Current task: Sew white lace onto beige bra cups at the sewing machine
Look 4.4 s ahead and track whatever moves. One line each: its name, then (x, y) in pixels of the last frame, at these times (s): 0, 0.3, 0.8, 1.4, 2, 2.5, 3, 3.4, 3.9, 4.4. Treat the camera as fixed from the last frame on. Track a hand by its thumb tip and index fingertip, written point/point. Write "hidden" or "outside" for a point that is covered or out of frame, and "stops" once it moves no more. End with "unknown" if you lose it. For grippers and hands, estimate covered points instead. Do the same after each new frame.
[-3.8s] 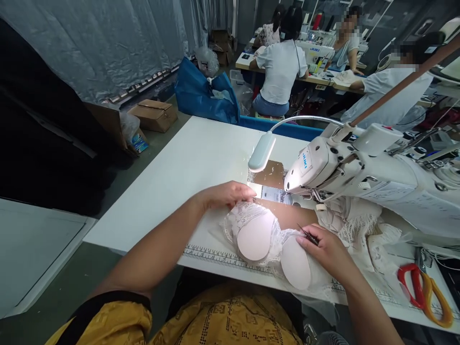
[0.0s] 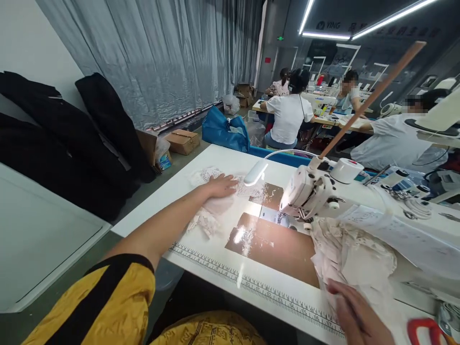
beige bra cup with white lace: (212, 211) (209, 217) (202, 225) (214, 221) (262, 278) (235, 283) (251, 315) (251, 296) (252, 277) (250, 276)
beige bra cup with white lace: hidden hidden hidden (210, 239) (218, 230) (193, 205) stops
dark metal thread snips: hidden (298, 276) (304, 268) (323, 280) stops
left hand: (238, 189)/(239, 183) (227, 196)/(224, 192) (211, 207)/(207, 210) (213, 198)/(213, 208) (232, 207)/(237, 197) (229, 282)/(248, 244) (230, 315)/(251, 296) (250, 294)/(251, 295) (251, 290)/(258, 265) (237, 279)/(251, 246)

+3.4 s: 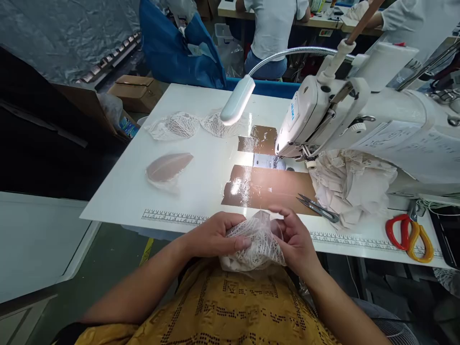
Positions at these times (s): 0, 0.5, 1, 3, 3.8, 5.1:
beige bra cup with white lace: (254, 244) (252, 225) (250, 225) (269, 203) (253, 226) (260, 164)
left hand: (252, 245)/(254, 243) (253, 239)/(257, 215) (236, 237)/(246, 200) (253, 220)/(260, 223) (257, 232)/(260, 206) (280, 184)/(269, 193)
right hand: (262, 236)/(264, 218) (260, 225)/(264, 234) (263, 228)/(267, 233) (301, 195)/(298, 192) (262, 218)/(264, 225) (283, 188)/(276, 192)

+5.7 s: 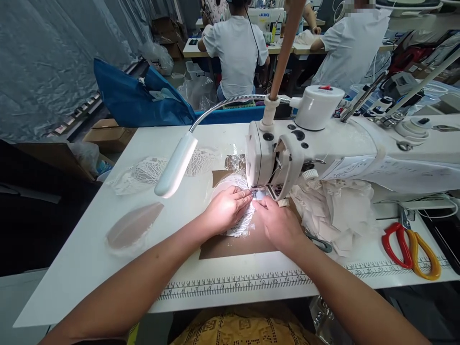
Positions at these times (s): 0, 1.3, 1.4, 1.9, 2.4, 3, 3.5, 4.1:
beige bra cup with white lace: (235, 204) (147, 237) stops
beige bra cup with white lace: (134, 229) (132, 236) (117, 246) (212, 288) (222, 292) (235, 297) (233, 300) (232, 285)
right hand: (265, 212)/(254, 203) (264, 222)/(254, 214) (258, 233)/(249, 222) (205, 294)/(212, 286) unknown

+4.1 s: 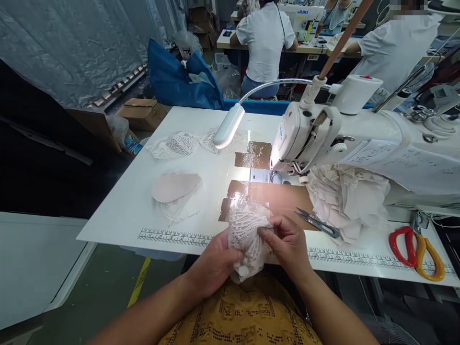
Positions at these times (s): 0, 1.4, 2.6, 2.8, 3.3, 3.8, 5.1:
beige bra cup with white lace: (247, 238) (252, 253) (259, 253) (256, 252) (242, 182) (253, 187) (249, 178)
left hand: (246, 247)/(251, 233) (250, 235)/(253, 240) (267, 234)/(266, 240) (267, 224)/(261, 232) (257, 184)/(254, 195) (255, 177)/(254, 178) (265, 179)/(269, 175)
right hand: (262, 228)/(266, 231) (261, 229)/(262, 231) (267, 229)/(267, 235) (268, 224)/(268, 229) (289, 196)/(278, 195) (283, 203)/(272, 204) (284, 197)/(270, 185)

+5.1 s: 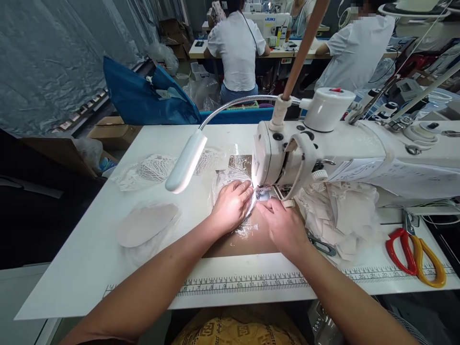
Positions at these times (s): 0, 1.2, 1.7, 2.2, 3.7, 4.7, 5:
beige bra cup with white lace: (234, 199) (246, 240) (239, 229) (237, 223) (234, 220) (232, 200) (229, 196)
left hand: (251, 199)/(256, 192) (253, 219)/(259, 207) (242, 212)/(256, 204) (246, 219)/(245, 224) (245, 226)/(258, 215) (241, 208)/(256, 199) (245, 210)/(258, 208)
right hand: (274, 215)/(257, 203) (273, 215)/(263, 213) (272, 215)/(262, 213) (279, 216)/(268, 211) (281, 235)/(263, 229) (276, 220)/(262, 217) (273, 218)/(259, 212)

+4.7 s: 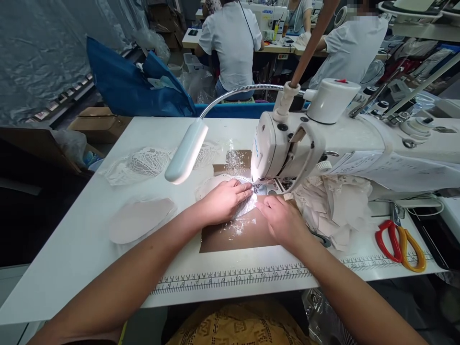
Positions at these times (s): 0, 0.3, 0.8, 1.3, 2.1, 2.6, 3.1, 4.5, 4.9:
beige bra cup with white lace: (230, 196) (226, 191) (226, 186) (227, 188) (228, 188) (234, 215) (233, 216) (233, 201) (232, 200)
left hand: (239, 203)/(254, 194) (243, 205)/(256, 203) (242, 197)/(253, 193) (237, 197)/(250, 190) (238, 194)/(249, 188) (250, 206)/(255, 199) (250, 210)/(254, 206) (245, 210)/(251, 208) (244, 210)/(256, 203)
right hand: (273, 215)/(259, 212) (270, 213)/(257, 207) (270, 208)/(254, 197) (272, 207)/(256, 199) (271, 208)/(255, 199) (270, 210)/(256, 203) (270, 212)/(257, 207) (270, 216)/(254, 212) (268, 211)/(254, 202)

